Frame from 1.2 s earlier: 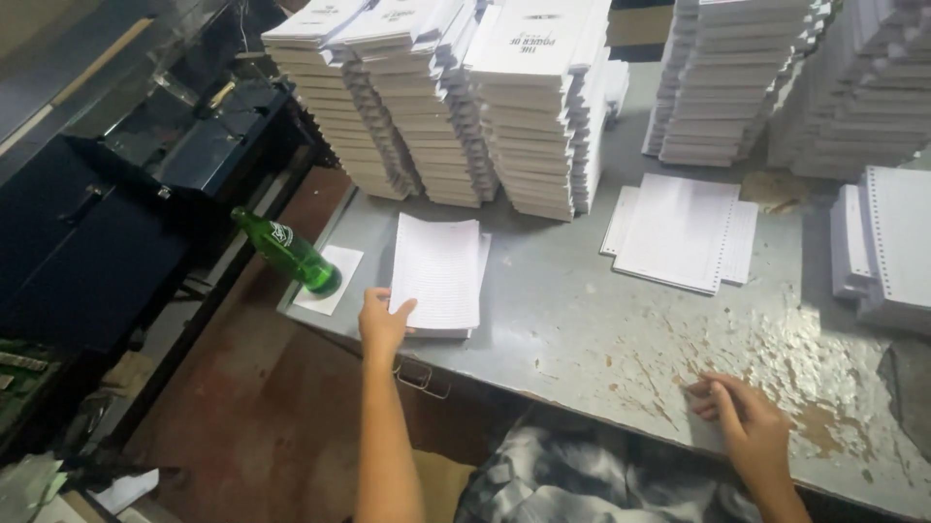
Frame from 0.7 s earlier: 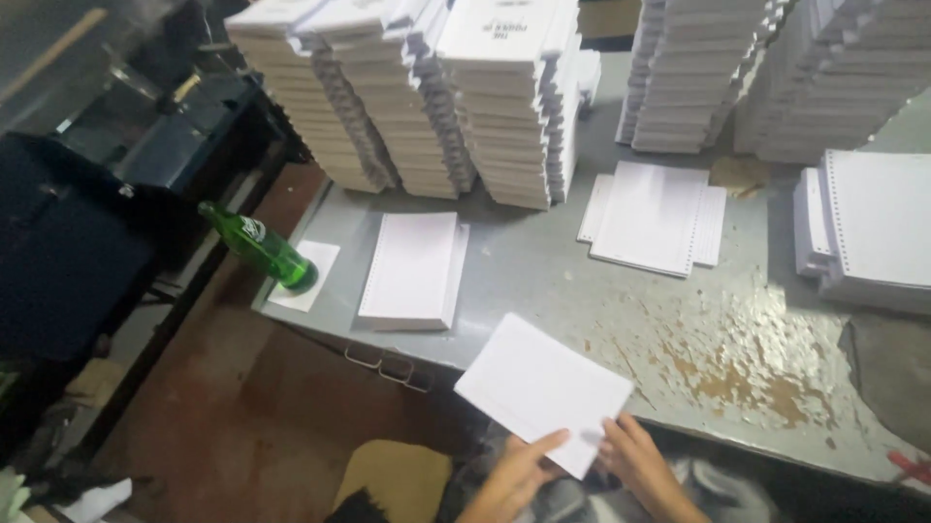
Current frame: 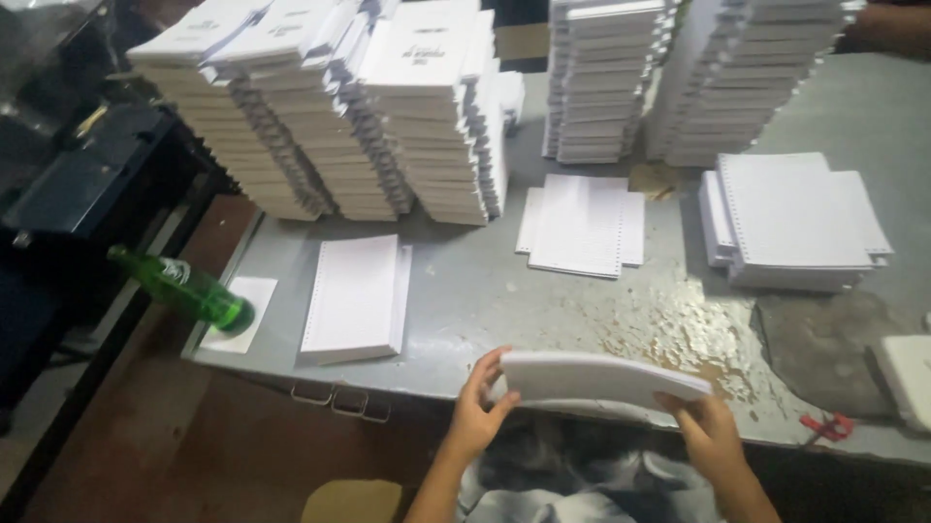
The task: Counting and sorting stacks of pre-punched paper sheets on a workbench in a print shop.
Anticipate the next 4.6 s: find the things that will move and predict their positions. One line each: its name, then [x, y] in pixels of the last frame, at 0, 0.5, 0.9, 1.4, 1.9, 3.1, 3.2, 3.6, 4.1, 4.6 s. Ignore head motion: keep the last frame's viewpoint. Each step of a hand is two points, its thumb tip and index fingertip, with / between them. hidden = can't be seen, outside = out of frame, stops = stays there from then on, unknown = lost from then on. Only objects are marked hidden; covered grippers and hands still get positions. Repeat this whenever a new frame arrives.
bundle of punched lined paper sheets: [604, 379] [587, 384] [574, 375] [575, 372] [579, 375] [570, 368] [566, 381] [583, 394] [589, 405] [594, 417]
left hand: [517, 392]/[505, 353] [533, 376]/[535, 374] [526, 380]/[513, 354] [526, 375]/[511, 351] [527, 370]/[525, 353] [537, 396]/[533, 374] [529, 404]/[529, 377] [540, 413]/[536, 385] [541, 409]/[537, 395] [546, 428]/[537, 396]
right hand: [663, 401]/[665, 387] [653, 396]/[643, 384] [624, 393]/[627, 370] [627, 396]/[635, 375] [633, 388]/[632, 378] [610, 424]/[594, 406] [673, 413]/[618, 407] [607, 427]/[613, 429] [626, 427]/[622, 413] [628, 443]/[615, 427]

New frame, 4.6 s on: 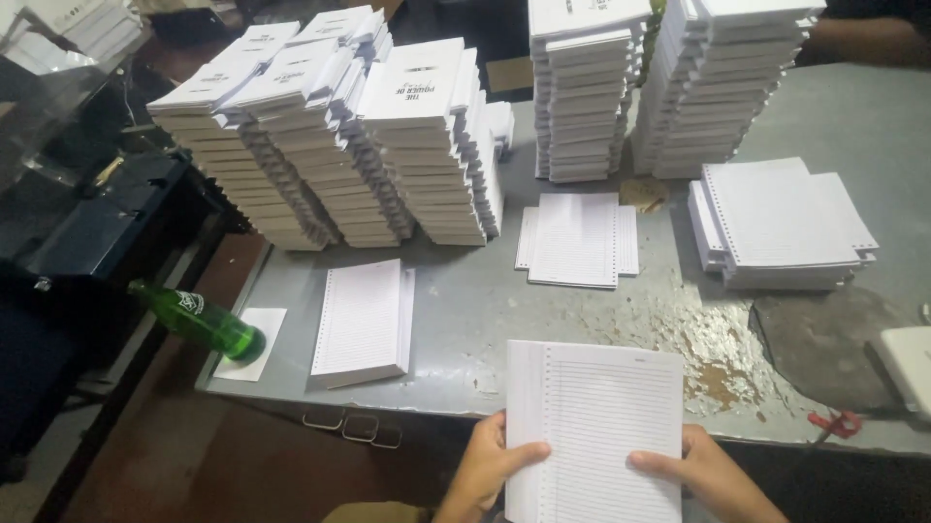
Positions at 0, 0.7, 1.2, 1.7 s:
bundle of punched lined paper sheets: [596, 436] [580, 427] [581, 371] [588, 365]
left hand: [549, 448]/[539, 418] [550, 439]/[523, 412] [522, 340]/[502, 312] [551, 376]/[549, 356]
right hand: [632, 460]/[619, 445] [614, 441]/[623, 430] [607, 378]/[619, 362] [597, 374]/[625, 358]

